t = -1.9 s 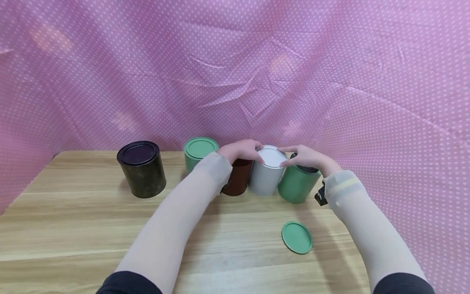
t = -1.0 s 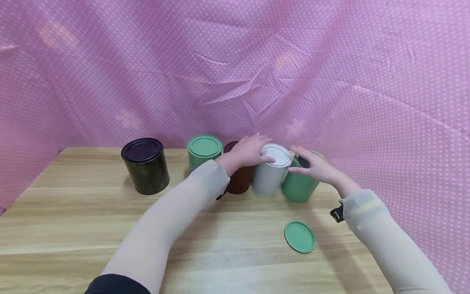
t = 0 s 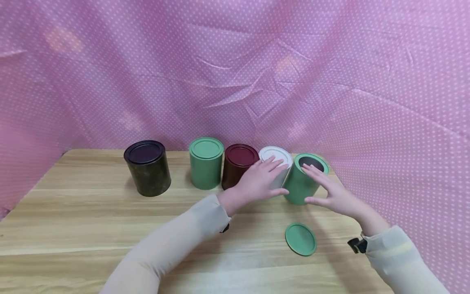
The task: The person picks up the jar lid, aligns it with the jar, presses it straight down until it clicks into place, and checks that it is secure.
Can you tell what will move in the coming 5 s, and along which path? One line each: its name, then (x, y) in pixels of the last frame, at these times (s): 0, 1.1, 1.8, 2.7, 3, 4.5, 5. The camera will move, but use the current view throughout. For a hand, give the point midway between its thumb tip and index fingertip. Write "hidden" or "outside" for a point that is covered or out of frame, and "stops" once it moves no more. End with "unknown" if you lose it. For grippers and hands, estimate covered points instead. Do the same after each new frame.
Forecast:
left hand: (284, 178) (291, 217) (297, 232) (291, 238) (289, 239) (286, 241) (292, 243)
right hand: (299, 183) (304, 217) (307, 233) (301, 239) (301, 239) (298, 239) (304, 241)

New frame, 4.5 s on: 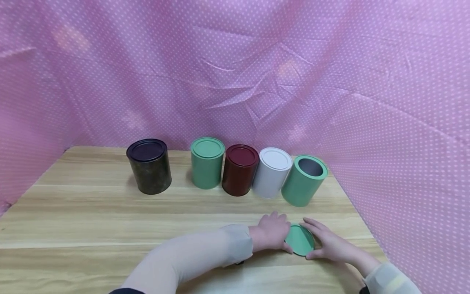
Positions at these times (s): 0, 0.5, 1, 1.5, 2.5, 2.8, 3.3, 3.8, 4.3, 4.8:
green jar lid: (300, 240) (304, 242) (304, 241) (310, 231) (315, 210) (317, 205) (321, 190) (319, 178) (318, 170) (317, 164)
left hand: (286, 241) (292, 244) (291, 243) (298, 233) (303, 207) (304, 202) (309, 188) (308, 175) (308, 167) (307, 162)
right hand: (298, 239) (304, 241) (305, 241) (310, 231) (316, 211) (318, 205) (322, 191) (321, 180) (319, 172) (319, 165)

